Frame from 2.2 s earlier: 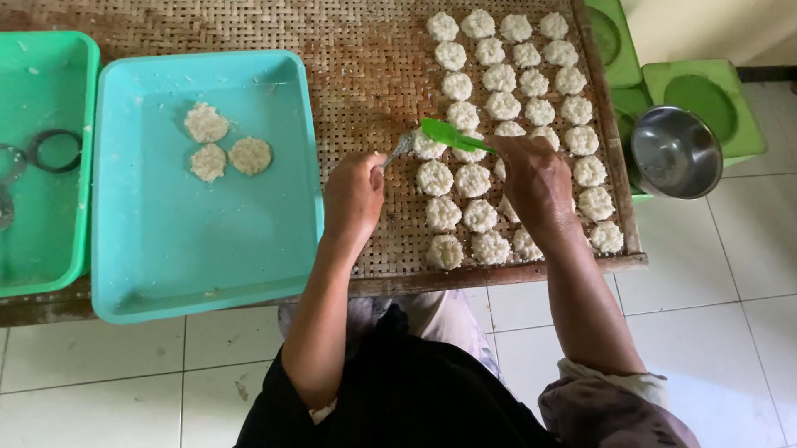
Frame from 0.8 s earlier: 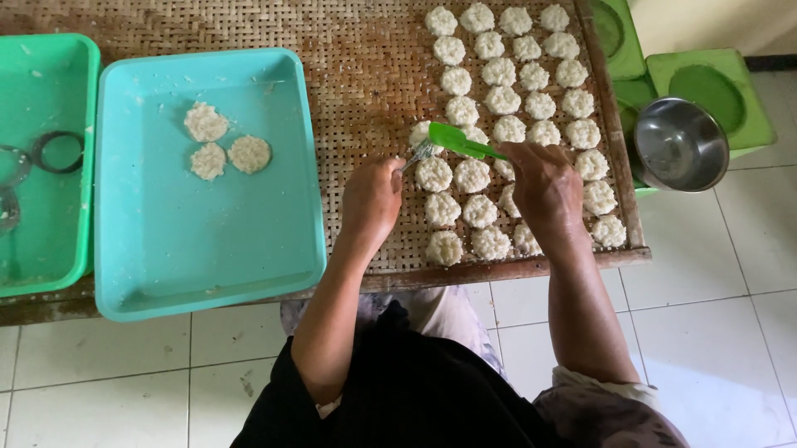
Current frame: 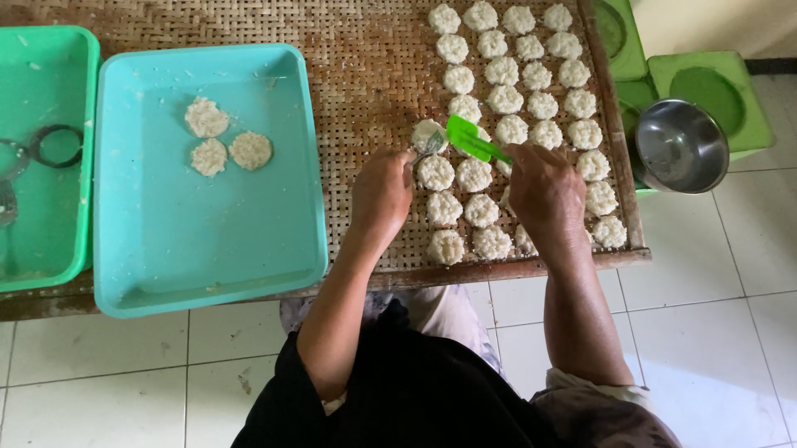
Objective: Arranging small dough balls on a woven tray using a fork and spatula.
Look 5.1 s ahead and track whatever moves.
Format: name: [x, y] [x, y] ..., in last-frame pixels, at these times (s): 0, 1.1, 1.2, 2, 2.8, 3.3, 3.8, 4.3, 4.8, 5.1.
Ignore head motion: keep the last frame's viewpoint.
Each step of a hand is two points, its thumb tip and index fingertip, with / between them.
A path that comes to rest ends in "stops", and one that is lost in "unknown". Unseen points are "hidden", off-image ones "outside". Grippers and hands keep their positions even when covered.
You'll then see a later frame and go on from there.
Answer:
small metal fork: [426, 147] [407, 150] [409, 151] [401, 151] [404, 148] [402, 150] [400, 150] [399, 152] stops
green plastic spatula: [474, 142] [462, 142] [456, 143] [453, 130] [459, 131] [484, 110] [482, 122] [468, 132] [467, 121] [465, 142]
left hand: [405, 171]/[412, 160] [385, 170]/[392, 160] [386, 173]/[393, 164] [379, 174]/[385, 163] [380, 171]/[387, 160] [381, 181]/[388, 161] [378, 175]/[384, 164] [376, 176]/[385, 163] [375, 170]/[382, 160] [369, 176]/[380, 160]
right hand: [521, 148]/[504, 149] [511, 150]/[497, 150] [499, 153]/[487, 153] [505, 132]/[489, 131] [508, 120]/[498, 125] [534, 102]/[534, 116] [522, 125]/[525, 125] [508, 138]/[508, 135] [518, 115]/[503, 112] [526, 120]/[499, 121]

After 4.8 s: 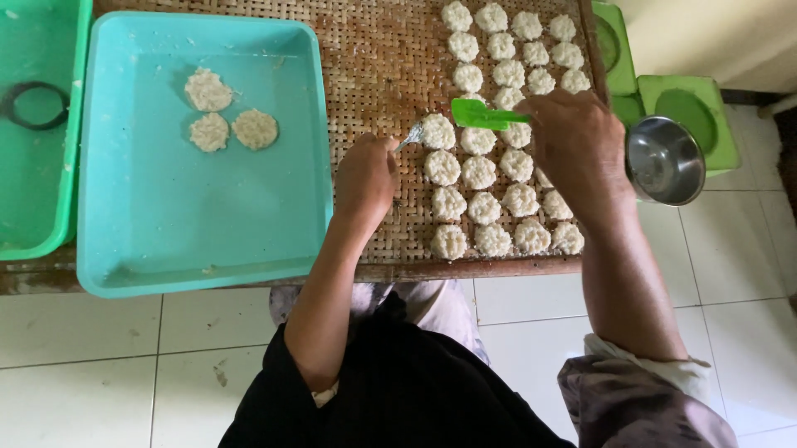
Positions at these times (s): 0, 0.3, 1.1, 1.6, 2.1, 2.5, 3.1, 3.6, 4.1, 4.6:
small metal fork: [410, 137] [406, 138] [404, 138] [397, 138] [394, 133] [397, 138] [418, 137] [425, 127] [436, 128] [428, 135]
green plastic spatula: [486, 116] [481, 137] [457, 139] [450, 119] [449, 120] [453, 106] [476, 105] [492, 101] [489, 125] [485, 126]
left hand: [387, 157]/[394, 148] [379, 163]/[390, 148] [377, 171]/[390, 148] [372, 169]/[380, 147] [368, 161]/[375, 147] [369, 167]/[379, 147] [392, 163]/[403, 146] [399, 152]/[409, 135] [413, 144]/[418, 139] [405, 149]/[410, 143]
right hand: [537, 115]/[523, 110] [543, 120]/[517, 119] [491, 106]/[480, 112] [505, 68]/[483, 83] [488, 91]/[480, 92] [500, 69]/[510, 88] [522, 90]/[521, 99] [557, 110]/[544, 99] [528, 132]/[524, 129] [530, 133]/[523, 128]

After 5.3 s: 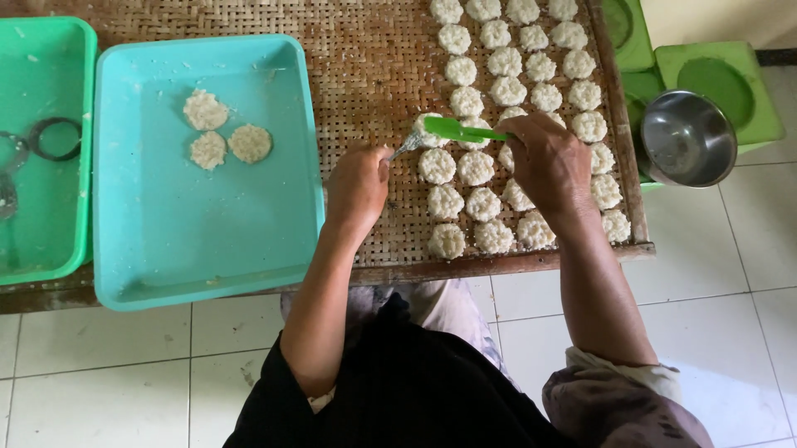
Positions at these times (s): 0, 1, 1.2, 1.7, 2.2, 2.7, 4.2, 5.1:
small metal fork: [406, 144] [404, 144] [403, 146] [409, 142] [407, 144] [392, 170] [157, 227] [178, 213]
green plastic spatula: [461, 131] [458, 128] [448, 130] [479, 123] [475, 144] [473, 146] [310, 186] [264, 40]
left hand: [382, 163]/[389, 155] [379, 166]/[386, 156] [381, 166]/[388, 156] [385, 161]/[393, 151] [382, 164]/[390, 153] [366, 192]/[374, 178] [158, 270]/[156, 250] [183, 261]/[174, 239]
right hand: [513, 124]/[506, 122] [513, 123]/[503, 124] [497, 129]/[492, 128] [532, 130]/[525, 125] [529, 142]/[517, 140] [526, 137]/[516, 136] [355, 176]/[344, 166] outside

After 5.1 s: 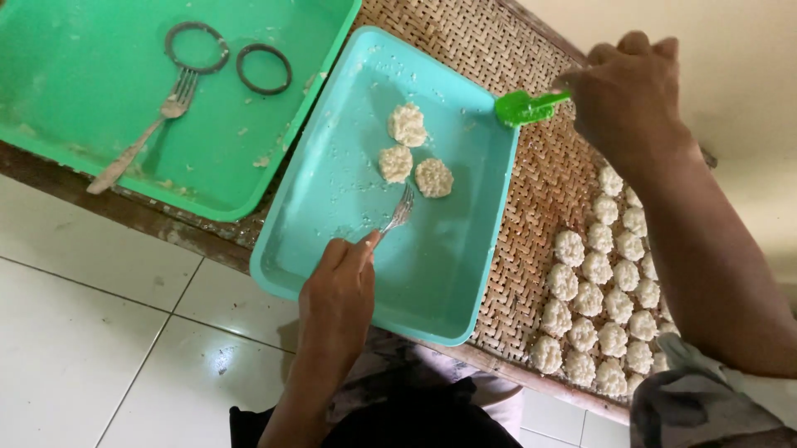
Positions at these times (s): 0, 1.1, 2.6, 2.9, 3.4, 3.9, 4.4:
green plastic spatula: [528, 107] [473, 140] [511, 147] [494, 135] [480, 121] [461, 142] [492, 125]
right hand: [594, 94]/[566, 72] [530, 137]/[515, 131] [572, 118]/[557, 117] [540, 92]/[538, 98] [525, 73]/[501, 70] [503, 116]/[498, 116] [564, 109]/[527, 99]

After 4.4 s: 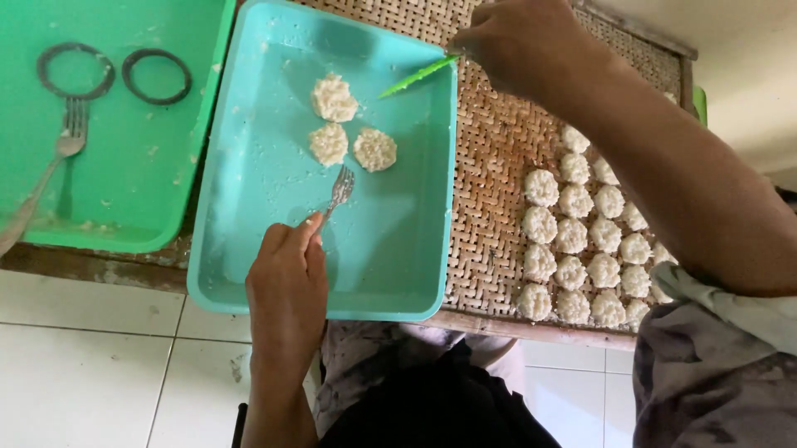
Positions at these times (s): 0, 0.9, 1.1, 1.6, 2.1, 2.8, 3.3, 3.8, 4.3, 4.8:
small metal fork: [336, 197] [346, 185] [345, 186] [344, 186] [346, 190] [348, 186] [347, 187] [342, 198] [545, 134] [538, 142]
green plastic spatula: [418, 76] [434, 85] [428, 90] [401, 119] [425, 99] [432, 91] [393, 113] [409, 154] [608, 119] [570, 153]
white dough ball: [375, 149] [375, 149] [375, 149] [375, 149] [375, 149] [375, 149] [375, 146] [378, 182] [596, 115] [562, 147]
left hand: [314, 244]/[316, 218] [322, 231]/[328, 205] [325, 228]/[329, 202] [327, 227]/[326, 204] [326, 231]/[330, 208] [326, 231]/[329, 208] [329, 234]/[332, 212] [321, 252]/[325, 229] [505, 162]/[522, 141] [518, 155]/[522, 146]
right hand: [488, 40]/[448, 38] [513, 52]/[468, 52] [481, 75]/[459, 67] [444, 98]/[434, 95] [470, 61]/[445, 52] [460, 56]/[451, 55] [410, 74]/[396, 64] [435, 118]/[423, 125] [655, 119]/[641, 110] [599, 163]/[594, 156]

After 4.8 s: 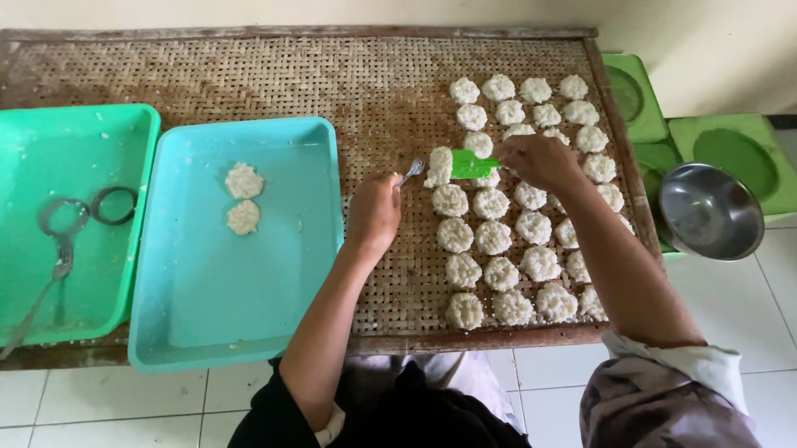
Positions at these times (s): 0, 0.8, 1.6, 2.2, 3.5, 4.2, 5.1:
small metal fork: [411, 172] [433, 173] [426, 161] [424, 165] [414, 182] [421, 176] [401, 183]
green plastic spatula: [472, 164] [470, 156] [471, 158] [472, 146] [468, 161] [471, 154] [457, 146]
left hand: [395, 190]/[402, 180] [414, 191]/[421, 183] [412, 178]/[417, 173] [404, 183]/[412, 174] [396, 206]/[402, 196] [404, 195]/[411, 186] [386, 206]/[392, 195]
right hand: [500, 162]/[498, 157] [516, 151]/[509, 141] [516, 154]/[514, 147] [516, 156]/[508, 144] [512, 167]/[504, 160] [513, 167]/[505, 157] [506, 137]/[488, 136]

